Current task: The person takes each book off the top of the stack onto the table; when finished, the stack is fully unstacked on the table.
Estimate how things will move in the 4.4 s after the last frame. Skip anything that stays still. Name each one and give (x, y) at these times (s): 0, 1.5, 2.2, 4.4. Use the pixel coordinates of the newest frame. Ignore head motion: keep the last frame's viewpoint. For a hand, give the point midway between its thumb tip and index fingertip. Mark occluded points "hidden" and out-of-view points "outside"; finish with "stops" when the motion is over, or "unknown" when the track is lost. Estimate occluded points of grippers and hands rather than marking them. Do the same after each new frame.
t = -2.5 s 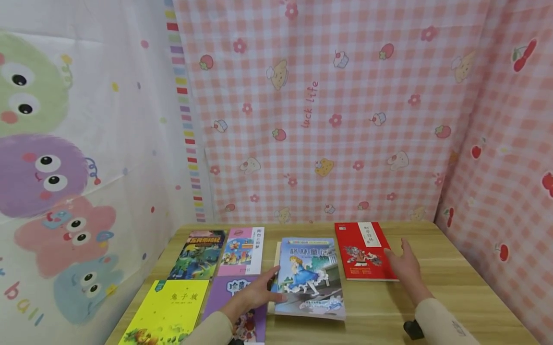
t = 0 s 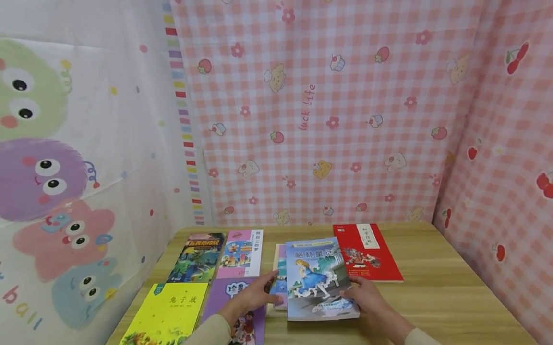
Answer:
blue fairy tale book with girl on cover: (320, 278) (336, 267) (356, 258) hidden
right hand: (340, 281) (356, 266) (377, 260) unknown

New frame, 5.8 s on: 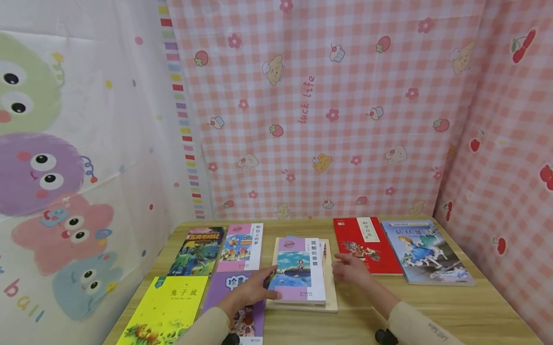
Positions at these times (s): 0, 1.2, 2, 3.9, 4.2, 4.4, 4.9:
lilac and white book with sea scene: (298, 271) (306, 272) (314, 277) hidden (371, 310) stops
right hand: (331, 256) (322, 269) (330, 272) unknown

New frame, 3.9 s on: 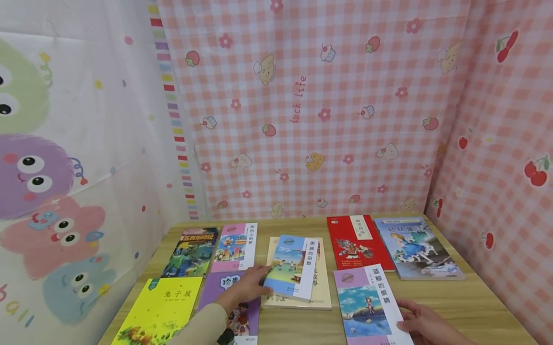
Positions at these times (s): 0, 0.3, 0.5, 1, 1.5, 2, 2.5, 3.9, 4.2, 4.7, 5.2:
light blue and white book with field scene: (293, 267) (293, 267) (293, 267) (293, 267) (293, 267) (293, 267) (278, 260) (291, 260) (302, 262) (314, 259) (321, 267)
left hand: (271, 273) (271, 273) (271, 273) (271, 272) (270, 274) (270, 272) (271, 273) (276, 279) (283, 279) stops

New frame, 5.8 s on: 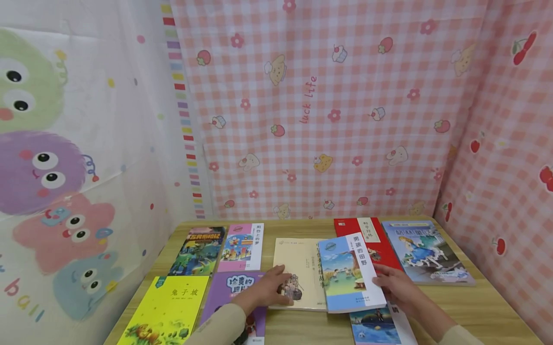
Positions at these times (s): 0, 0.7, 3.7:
light blue and white book with field scene: (350, 273) (370, 276) (438, 314)
right hand: (366, 267) (386, 271) (462, 308)

